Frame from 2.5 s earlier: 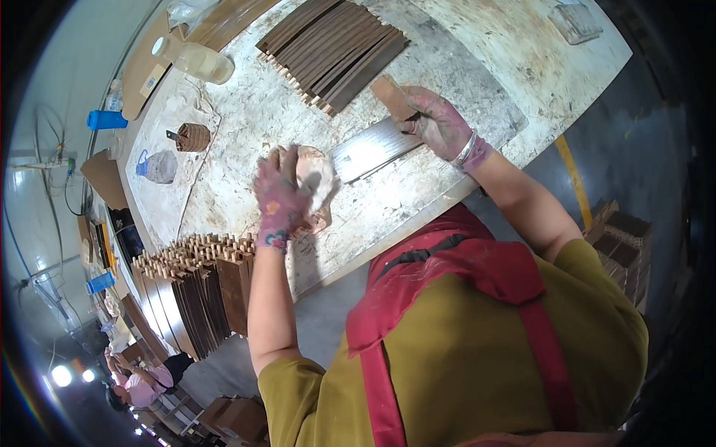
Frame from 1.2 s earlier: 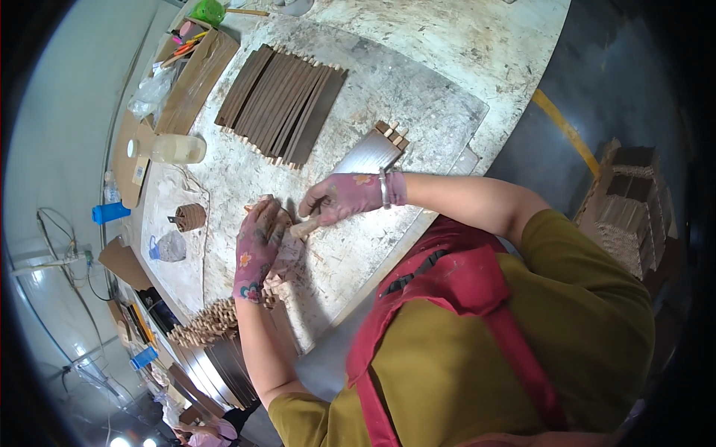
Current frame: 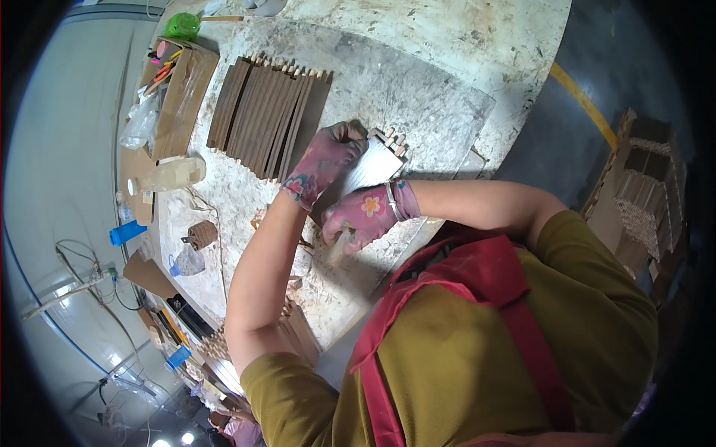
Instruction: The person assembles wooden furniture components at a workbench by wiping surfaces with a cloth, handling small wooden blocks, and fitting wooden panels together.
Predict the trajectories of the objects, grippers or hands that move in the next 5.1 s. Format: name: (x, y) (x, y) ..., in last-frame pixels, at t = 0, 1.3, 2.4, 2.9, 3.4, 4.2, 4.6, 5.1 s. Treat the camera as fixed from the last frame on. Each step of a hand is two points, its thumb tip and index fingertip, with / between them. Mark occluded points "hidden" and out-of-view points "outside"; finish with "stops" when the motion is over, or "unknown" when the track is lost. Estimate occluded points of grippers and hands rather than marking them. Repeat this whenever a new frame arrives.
small brown sanding block: (339, 247) (332, 248) (434, 77) (395, 108) (388, 167) (378, 126) (422, 165) (380, 183)
left hand: (366, 144)/(363, 143) (358, 123)/(359, 124) (349, 211)/(343, 198) (376, 193)/(347, 160) (370, 169)/(366, 147) (371, 191)/(355, 155) (378, 190)/(360, 162) (407, 205)/(390, 185)
right hand: (346, 254)/(334, 245) (340, 251)/(331, 241) (458, 90)/(443, 77) (423, 98)/(412, 97) (398, 166)/(395, 155) (375, 135)/(376, 112) (419, 176)/(413, 153) (314, 216)/(314, 199)

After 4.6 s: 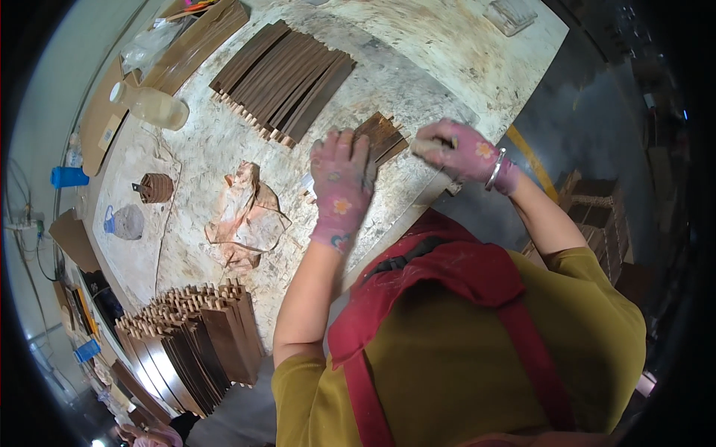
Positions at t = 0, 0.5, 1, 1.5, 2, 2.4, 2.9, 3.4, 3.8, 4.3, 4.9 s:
stained crumpled cloth: (245, 219) (245, 219) (245, 219) (245, 219) (245, 219) (245, 219) (245, 219) (245, 219) (245, 219) (339, 175) (267, 197)
small brown sanding block: (425, 146) (383, 157) (342, 168) (305, 179) (397, 93) (394, 113) (408, 139) (304, 172) (387, 95) (353, 125) (350, 131)
glossy wooden panel with dowels: (367, 140) (353, 153) (343, 161) (337, 180) (346, 158) (343, 160) (345, 157) (356, 149) (350, 160) (361, 156) (340, 170)
left hand: (372, 169)/(365, 137) (393, 192)/(382, 168) (395, 193)/(381, 163) (400, 193)/(385, 171) (394, 195)/(383, 163) (393, 197)/(383, 164) (395, 197)/(385, 165) (396, 197)/(386, 178) (315, 186)/(293, 166) (321, 175)/(306, 171) (269, 193)/(264, 199)
right hand: (423, 153)/(416, 138) (302, 180)/(304, 167) (366, 127)/(355, 119) (319, 175)/(299, 181) (394, 98)/(389, 88) (392, 121)/(389, 104) (409, 144)/(402, 136) (304, 176)/(307, 166) (387, 100)/(381, 85) (363, 113)/(350, 110) (348, 134)/(338, 127)

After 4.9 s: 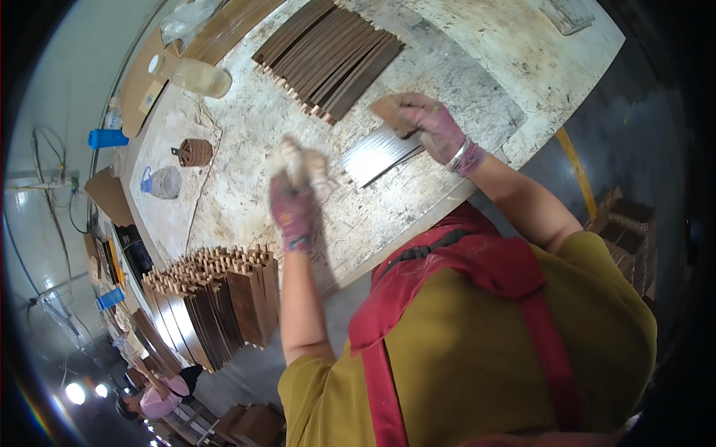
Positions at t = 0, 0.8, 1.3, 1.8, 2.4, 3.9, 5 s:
stained crumpled cloth: (304, 170) (393, 58) (275, 133) (262, 146) stops
small brown sanding block: (392, 114) (337, 192) (430, 78) (450, 85) (294, 287) (439, 102) (394, 173)
glossy wooden panel with dowels: (378, 152) (397, 139) (393, 139) (375, 146) (260, 299) (243, 310) (243, 310)
brown wooden panel with dowels: (419, 142) (419, 142) (419, 142) (419, 142) (419, 142) (408, 139) (405, 134)
left hand: (307, 167)/(301, 172) (389, 61)/(386, 61) (291, 141)/(270, 112) (375, 182)/(358, 145) (247, 310)/(247, 298) (395, 169)/(391, 131) (384, 147)/(386, 123)
right hand: (389, 118)/(380, 109) (338, 190)/(325, 183) (440, 78)/(422, 66) (469, 84)/(446, 69) (291, 288)/(281, 271) (441, 106)/(442, 93) (399, 188)/(392, 175)

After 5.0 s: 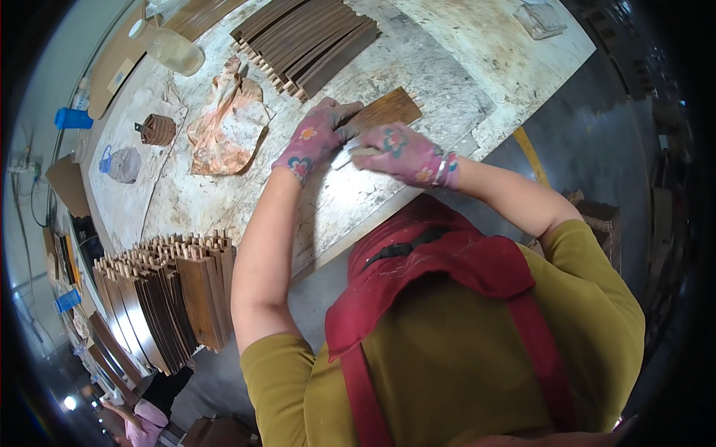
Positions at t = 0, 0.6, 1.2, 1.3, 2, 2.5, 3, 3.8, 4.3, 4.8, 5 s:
small brown sanding block: (364, 154) (354, 134) (357, 95) (405, 88) (384, 80) (339, 120) (397, 66) (310, 123) (393, 64) (397, 62) (418, 68)
brown wooden panel with dowels: (375, 118) (353, 141) (367, 122) (381, 117) (368, 112) (351, 137) (354, 121) (354, 125) (360, 122) (359, 123) (384, 147)
left hand: (354, 129)/(357, 107) (415, 162)/(410, 131) (397, 144)/(386, 115) (381, 134)/(371, 107) (368, 139)/(356, 100) (401, 159)/(390, 129) (405, 163)/(388, 127) (400, 165)/(388, 138) (348, 161)/(315, 124) (336, 158)/(311, 129) (353, 181)/(344, 155)
right hand: (369, 168)/(361, 157) (378, 143)/(355, 134) (360, 98)/(347, 83) (408, 81)/(397, 63) (388, 84)/(387, 72) (345, 124)/(336, 118) (396, 74)/(386, 70) (317, 134)/(295, 124) (380, 65)/(379, 59) (412, 60)/(400, 53) (433, 67)/(420, 59)

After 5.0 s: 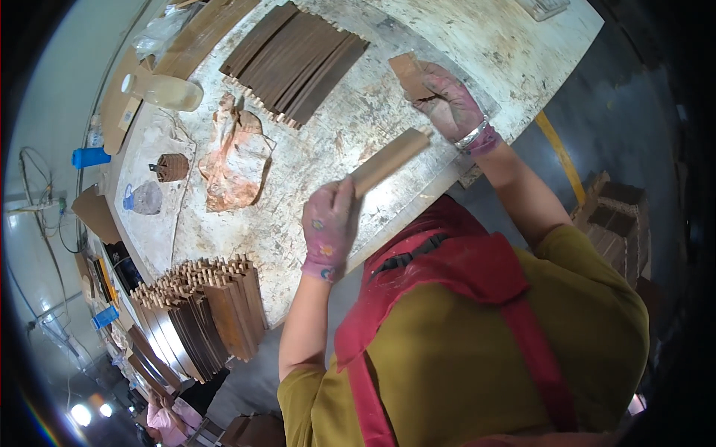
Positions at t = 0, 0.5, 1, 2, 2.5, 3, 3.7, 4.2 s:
small brown sanding block: (409, 76) (375, 151) (360, 173) (409, 119) (416, 117) (362, 122) (410, 139) (444, 120)
brown wooden panel with dowels: (384, 164) (390, 186) (389, 174) (381, 182) (388, 166) (229, 306) (225, 325) (225, 325)
dark wooden panel with dowels: (332, 83) (332, 83) (332, 83) (332, 83) (332, 83) (332, 83) (332, 83) (342, 110)
left hand: (356, 201)/(344, 178) (386, 218)/(367, 178) (377, 212)/(354, 182) (289, 161)/(299, 158) (391, 193)/(372, 151) (249, 326)/(217, 317) (311, 149)/(286, 126) (316, 143)/(308, 127)
right hand: (424, 74)/(411, 66) (394, 141)/(374, 129) (377, 162)/(353, 151) (429, 115)/(406, 107) (428, 138)/(415, 116) (380, 116)/(357, 107) (429, 128)/(399, 128) (463, 113)/(434, 104)

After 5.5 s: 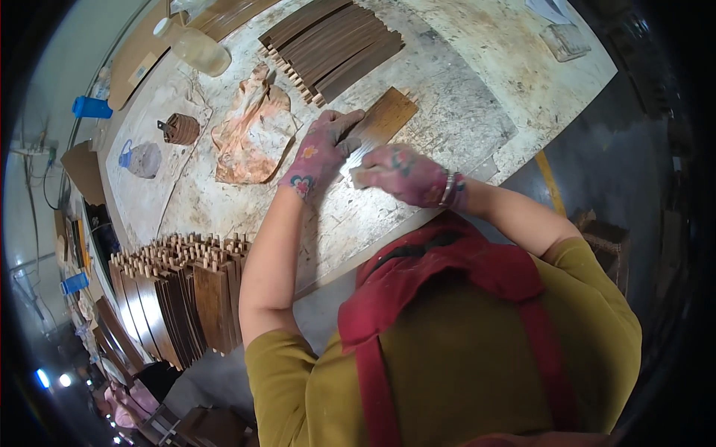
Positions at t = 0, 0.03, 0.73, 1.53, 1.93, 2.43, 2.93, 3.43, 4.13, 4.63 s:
small brown sanding block: (362, 177) (358, 180) (451, 101) (354, 123) (448, 99) (399, 94) (392, 116) (396, 94) (318, 129) (366, 106)
dark wooden panel with dowels: (377, 126) (376, 126) (384, 119) (360, 151) (372, 123) (380, 127) (358, 143) (365, 139) (356, 145) (358, 147)
left hand: (359, 141)/(358, 114) (358, 141)/(359, 114) (381, 147)/(376, 111) (410, 179)/(398, 144) (362, 136)/(349, 117) (363, 161)/(362, 125) (403, 172)/(393, 141) (412, 176)/(396, 145) (407, 176)/(391, 144) (335, 166)/(315, 140)
right hand: (369, 182)/(363, 171) (366, 185)/(361, 175) (460, 110)/(449, 87) (357, 125)/(348, 113) (454, 102)/(444, 92) (396, 98)/(398, 85) (400, 132)/(387, 118) (402, 103)/(389, 98) (327, 134)/(317, 118) (378, 102)/(370, 92)

